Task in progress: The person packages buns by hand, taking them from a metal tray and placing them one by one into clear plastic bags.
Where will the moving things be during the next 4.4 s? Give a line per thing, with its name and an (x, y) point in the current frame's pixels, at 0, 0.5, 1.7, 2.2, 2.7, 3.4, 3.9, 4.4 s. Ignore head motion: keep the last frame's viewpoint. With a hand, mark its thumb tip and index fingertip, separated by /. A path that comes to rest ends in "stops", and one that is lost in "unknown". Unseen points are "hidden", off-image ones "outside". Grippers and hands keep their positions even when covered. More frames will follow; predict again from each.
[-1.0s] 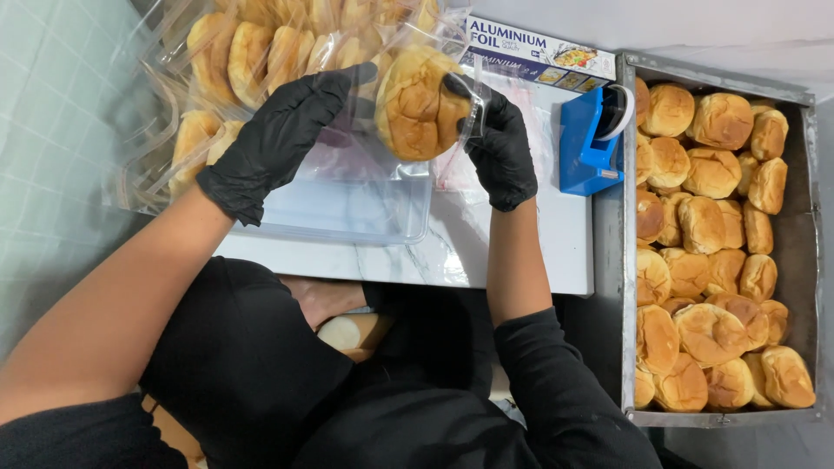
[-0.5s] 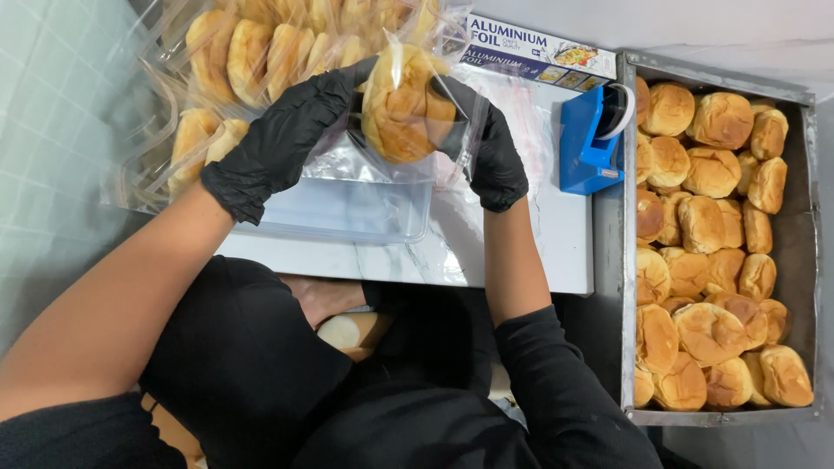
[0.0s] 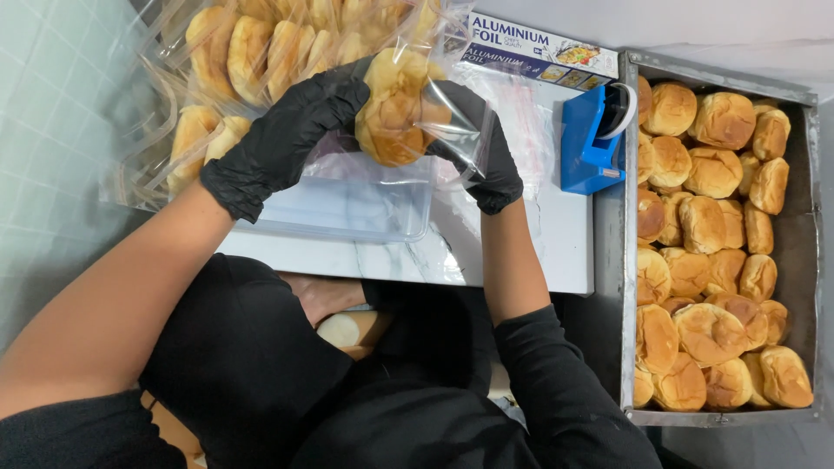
golden bun: (397, 107) (398, 103) (411, 71) (424, 59) (407, 67) (404, 75) (370, 107) (328, 58)
clear plastic bag: (417, 112) (417, 110) (416, 80) (428, 71) (410, 77) (416, 85) (395, 115) (361, 55)
left hand: (342, 126)/(364, 91) (341, 64)/(364, 50) (368, 96)/(364, 60) (432, 140)/(414, 154) (406, 165)/(404, 176) (298, 70)/(320, 44) (347, 97)/(357, 85) (303, 52)/(302, 18)
right hand: (429, 118)/(424, 100) (428, 119)/(423, 112) (433, 109)/(434, 83) (438, 107)/(437, 72) (428, 105)/(442, 78) (425, 130)/(438, 79) (412, 124)/(429, 74) (483, 87)/(491, 50)

